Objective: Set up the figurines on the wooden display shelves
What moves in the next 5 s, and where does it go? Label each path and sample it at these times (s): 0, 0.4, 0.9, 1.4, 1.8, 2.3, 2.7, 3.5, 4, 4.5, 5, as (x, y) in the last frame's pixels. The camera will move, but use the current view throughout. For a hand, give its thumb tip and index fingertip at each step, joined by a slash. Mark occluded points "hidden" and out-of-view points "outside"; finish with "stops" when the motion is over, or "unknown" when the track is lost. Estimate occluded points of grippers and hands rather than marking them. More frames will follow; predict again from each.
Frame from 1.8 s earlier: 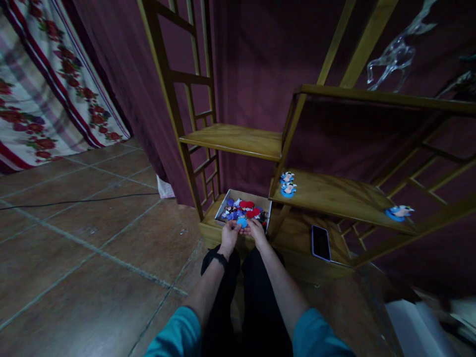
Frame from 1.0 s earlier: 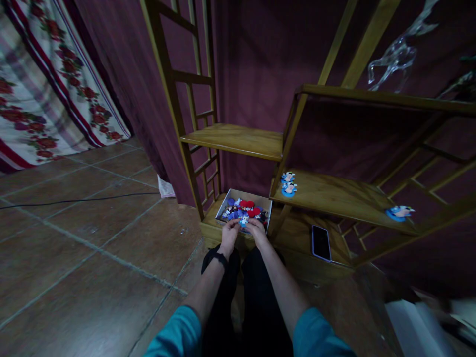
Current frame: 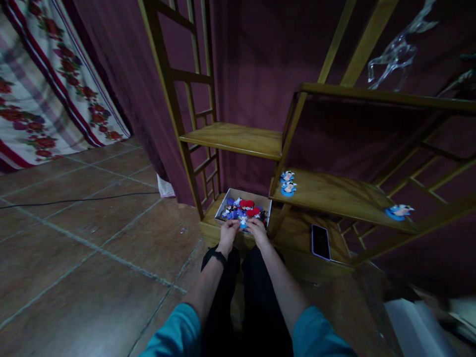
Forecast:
left hand: (241, 223)/(240, 223) (241, 223)/(239, 223) (240, 223)/(238, 223) (240, 227)/(237, 224) (240, 232)/(236, 227) (240, 233)/(236, 227) (240, 230)/(237, 225) stops

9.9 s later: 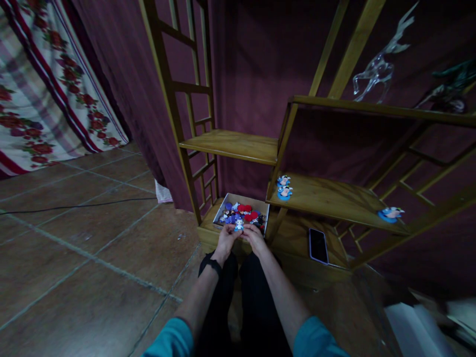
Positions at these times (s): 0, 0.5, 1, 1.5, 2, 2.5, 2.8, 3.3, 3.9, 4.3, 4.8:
left hand: (243, 232)/(236, 228) (242, 232)/(236, 228) (242, 233)/(235, 229) (241, 232)/(236, 228) (241, 232)/(236, 228) (240, 231)/(236, 226) (241, 232)/(235, 227) (242, 232)/(234, 229) (242, 233)/(235, 228) (237, 229)/(235, 225) (233, 225)/(236, 226)

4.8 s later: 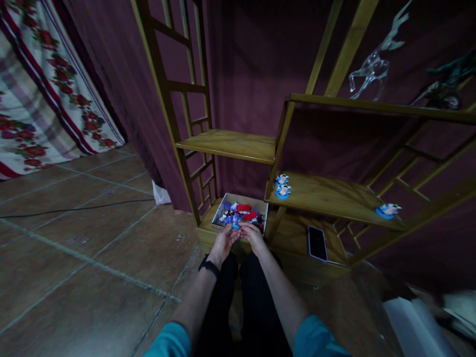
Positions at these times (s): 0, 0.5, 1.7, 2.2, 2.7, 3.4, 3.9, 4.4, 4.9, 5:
purple-haired figurine on blue base: (236, 223) (236, 222) (239, 225) (239, 226) (240, 225) (237, 226) (239, 225) (242, 227) (247, 229) (249, 230)
left hand: (232, 225)/(235, 226) (234, 227)/(234, 223) (242, 232)/(237, 223) (242, 234)/(237, 224) (240, 230)/(237, 223) (233, 224)/(237, 227) (239, 230)/(237, 225) (242, 234)/(240, 226) stops

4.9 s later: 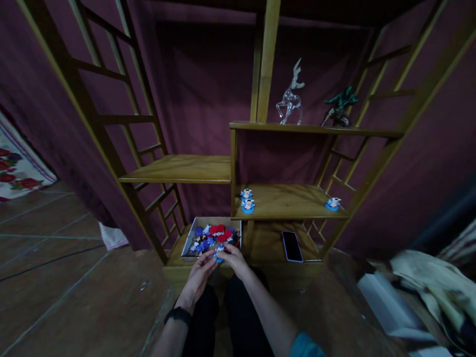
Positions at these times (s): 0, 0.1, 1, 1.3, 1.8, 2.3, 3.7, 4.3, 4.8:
purple-haired figurine on blue base: (219, 255) (221, 255) (282, 200) (281, 198) (271, 197) (262, 194) stops
left hand: (216, 260)/(215, 251) (217, 258)/(216, 251) (213, 257)/(212, 249) (213, 256)/(212, 248) (211, 257)/(211, 249) (210, 256)/(210, 249) (192, 258)/(191, 253) (189, 232)/(187, 229) (182, 229)/(180, 226)
right hand: (218, 253)/(217, 248) (220, 253)/(219, 249) (282, 200)/(281, 195) (280, 197)/(281, 193) (269, 197)/(270, 192) (260, 193)/(261, 190) (264, 228)/(262, 223) (216, 239)/(215, 238) (201, 231)/(203, 226)

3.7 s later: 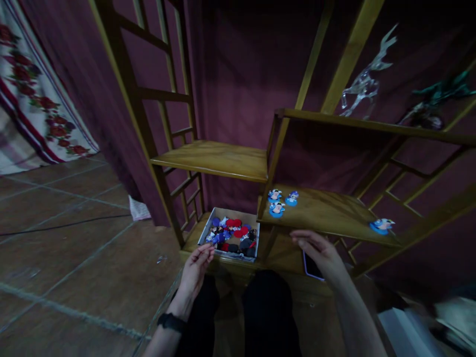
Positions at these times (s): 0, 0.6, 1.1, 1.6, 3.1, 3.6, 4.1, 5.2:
small dark and white figurine piece: hidden hidden hidden (232, 223) (251, 217) stops
left hand: (210, 252)/(210, 245) (208, 222)/(206, 218) (201, 217)/(199, 213) (202, 217)/(201, 213) (214, 228)/(215, 229) (233, 236)/(239, 230) unknown
right hand: (299, 241)/(294, 234) (235, 235)/(233, 234) (219, 221)/(220, 217) (233, 221)/(232, 219) (251, 218)/(254, 215) (255, 218)/(257, 213) stops

